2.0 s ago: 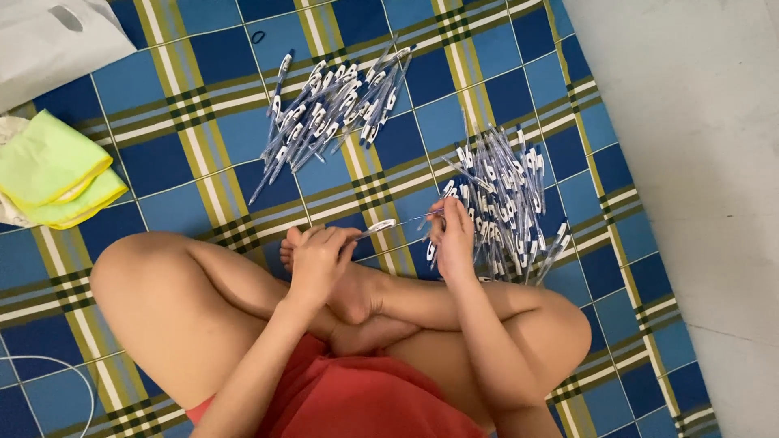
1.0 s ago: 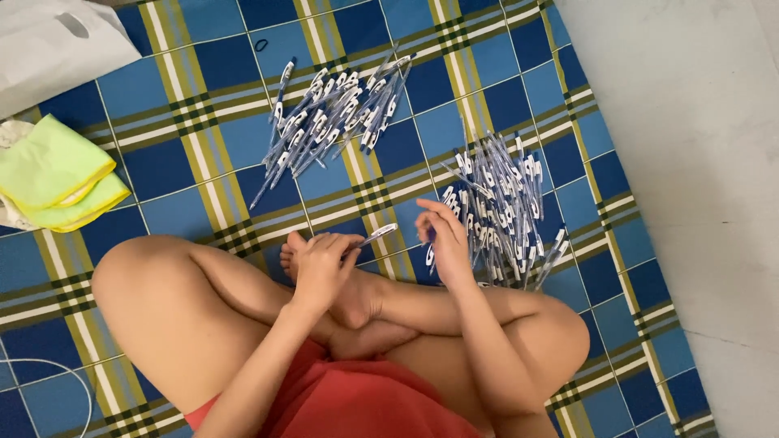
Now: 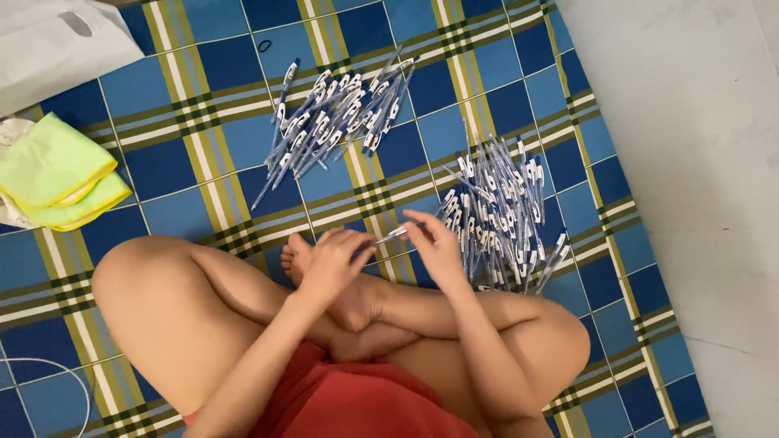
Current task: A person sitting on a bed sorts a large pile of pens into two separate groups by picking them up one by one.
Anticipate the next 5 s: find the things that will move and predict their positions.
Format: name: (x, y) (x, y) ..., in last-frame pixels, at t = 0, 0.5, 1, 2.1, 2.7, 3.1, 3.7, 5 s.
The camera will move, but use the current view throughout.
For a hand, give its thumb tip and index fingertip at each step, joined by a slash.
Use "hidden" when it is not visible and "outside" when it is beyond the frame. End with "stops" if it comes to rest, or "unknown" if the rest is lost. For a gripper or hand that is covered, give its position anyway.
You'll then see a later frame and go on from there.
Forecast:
blue pen with white clip: (385, 238) (485, 197) hidden hidden hidden hidden hidden hidden
blue pen with white clip: hidden (282, 161) (377, 218) (377, 242) (382, 213) (365, 209) (345, 201) (366, 233)
left hand: (374, 248)/(376, 240) (286, 178)/(283, 165) (364, 243)/(369, 230) (357, 254)/(371, 245) (364, 214)/(374, 210) (336, 211)/(350, 209) (325, 225)/(338, 216) (343, 244)/(347, 237)
right hand: (408, 226)/(404, 212) (498, 199)/(514, 191) (403, 215)/(400, 210) (495, 195)/(480, 181) (416, 217)/(403, 213) (435, 209)/(427, 209) (435, 215)/(435, 216) (460, 209)/(447, 215)

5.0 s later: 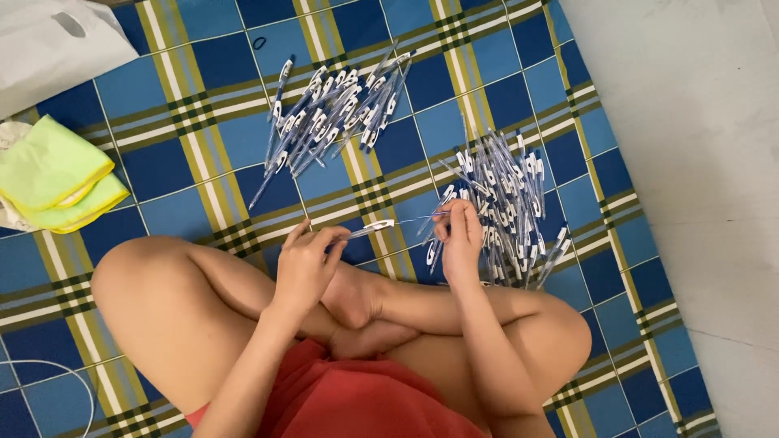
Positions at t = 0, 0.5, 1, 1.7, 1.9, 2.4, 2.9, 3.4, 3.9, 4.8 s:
blue pen with white clip: (365, 230) (371, 236) (393, 246) (416, 216) (467, 205) hidden hidden hidden hidden hidden
blue pen with white clip: (269, 176) (269, 176) (269, 176) (269, 176) (271, 175) (323, 204) (396, 233) (387, 220) (383, 208) (375, 224)
left hand: (343, 241)/(346, 234) (356, 248)/(361, 240) (375, 262)/(380, 254) (334, 216)/(331, 202) (273, 193)/(261, 180) (321, 227)/(321, 215) (372, 256)/(381, 245) (359, 229)/(367, 226) (356, 210)/(366, 211) (364, 242)/(367, 229)
right hand: (461, 204)/(447, 210) (433, 215)/(421, 199) (433, 217)/(419, 206) (445, 206)/(445, 189) (492, 189)/(495, 182) (416, 204)/(414, 199) (428, 201)/(417, 202) (418, 207)/(405, 212) (434, 203)/(421, 210) (445, 198)/(439, 209)

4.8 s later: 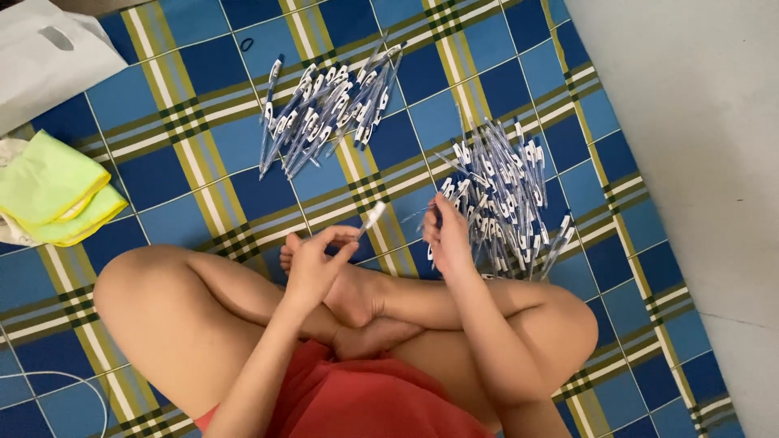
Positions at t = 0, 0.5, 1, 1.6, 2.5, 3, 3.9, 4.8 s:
blue pen with white clip: (364, 227) (367, 233) (366, 235) (369, 237) (476, 184) hidden hidden hidden
blue pen with white clip: hidden hidden hidden hidden (298, 151) (382, 215) (379, 241) (355, 222)
left hand: (357, 245)/(360, 232) (351, 243)/(352, 237) (353, 243)/(353, 236) (357, 245)/(357, 238) (311, 173)/(306, 160) (371, 235)/(373, 226) (361, 254)/(372, 241) (332, 227)/(345, 220)
right hand: (440, 194)/(434, 207) (460, 195)/(446, 206) (430, 212)/(412, 203) (424, 209)/(417, 206) (495, 179)/(498, 174) (409, 204)/(410, 198) (431, 208)/(430, 203) (428, 199)/(418, 204)

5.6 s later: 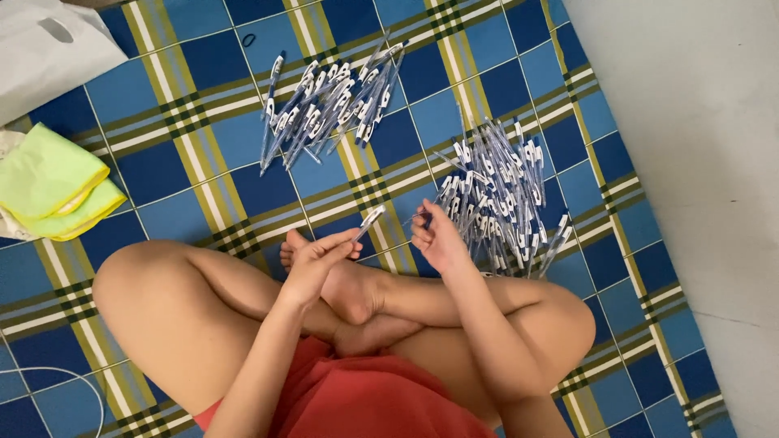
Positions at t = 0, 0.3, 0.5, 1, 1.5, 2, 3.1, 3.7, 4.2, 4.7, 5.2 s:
blue pen with white clip: (363, 229) (365, 236) (363, 237) (366, 234) (373, 238) (378, 234) (463, 173) hidden hidden hidden hidden
blue pen with white clip: hidden hidden hidden hidden hidden hidden (302, 155) (376, 236) (372, 234) (370, 218) (360, 219)
left hand: (349, 245)/(356, 230) (354, 248)/(359, 235) (350, 247)/(355, 233) (348, 242)/(354, 234) (356, 245)/(365, 238) (361, 247)/(365, 235) (296, 179)/(293, 164) (371, 253)/(370, 239) (364, 245)/(366, 236) (360, 220)/(365, 219) (344, 226)/(347, 219)
right hand: (424, 199)/(421, 210) (447, 193)/(433, 204) (446, 194)/(432, 207) (425, 207)/(409, 203) (427, 205)/(416, 209) (415, 211)/(399, 198) (461, 190)/(469, 181) (395, 212)/(386, 213) (431, 207)/(424, 198) (404, 205)/(390, 209) (430, 194)/(421, 200)

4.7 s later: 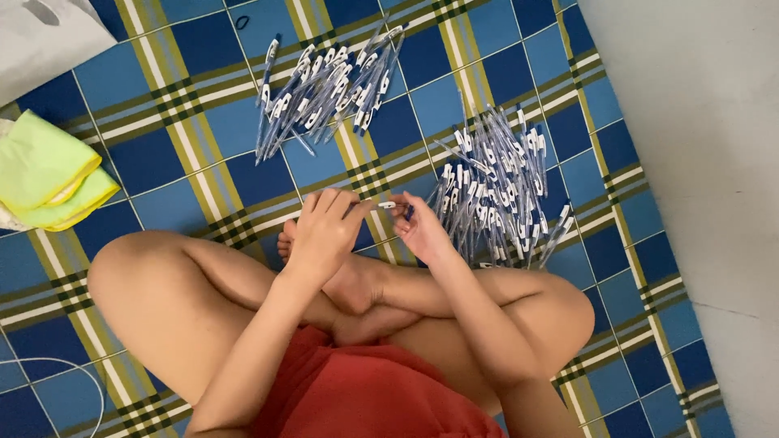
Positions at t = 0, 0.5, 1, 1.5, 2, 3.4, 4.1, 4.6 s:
blue pen with white clip: (370, 206) (360, 206) (363, 208) (364, 214) (366, 221) (386, 218) (461, 157) hidden
blue pen with white clip: hidden hidden hidden hidden hidden hidden (272, 118) (353, 179)
left hand: (360, 207)/(365, 206) (344, 213)/(346, 206) (345, 213)/(355, 225) (361, 228)/(357, 217) (355, 227)/(357, 218) (374, 231)/(379, 223) (276, 142)/(270, 131) (343, 201)/(345, 190)
right hand: (405, 192)/(391, 196) (432, 181)/(423, 187) (435, 180)/(428, 190) (453, 178)/(440, 186) (456, 187)/(440, 194) (414, 191)/(406, 191) (476, 166)/(475, 162) (413, 186)/(410, 181)

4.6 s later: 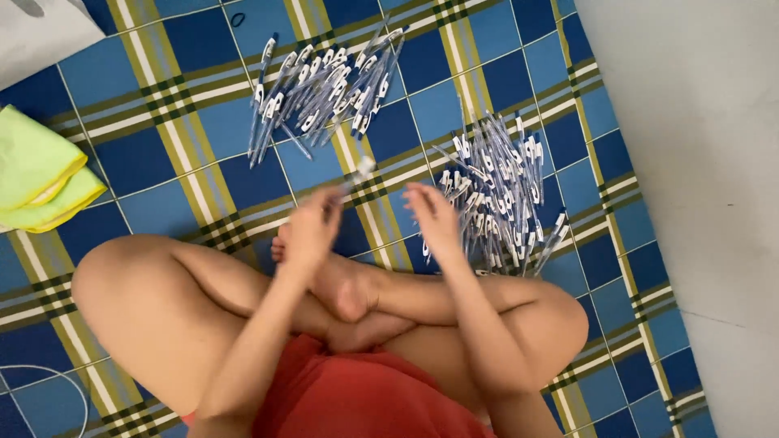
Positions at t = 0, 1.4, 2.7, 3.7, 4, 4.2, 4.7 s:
blue pen with white clip: (351, 184) (363, 207) (362, 223) (368, 231) (371, 231) (375, 231) (438, 213)
left hand: (340, 206)/(342, 195) (341, 208)/(354, 204) (351, 234)/(346, 229) (353, 236)/(349, 232) (354, 235)/(352, 232) (356, 240)/(354, 235) (309, 176)/(307, 170)
right hand: (411, 193)/(408, 187) (404, 203)/(397, 199) (456, 189)/(437, 196) (442, 198)/(420, 213) (427, 203)/(407, 217) (411, 207)/(388, 202) (450, 184)/(438, 182)

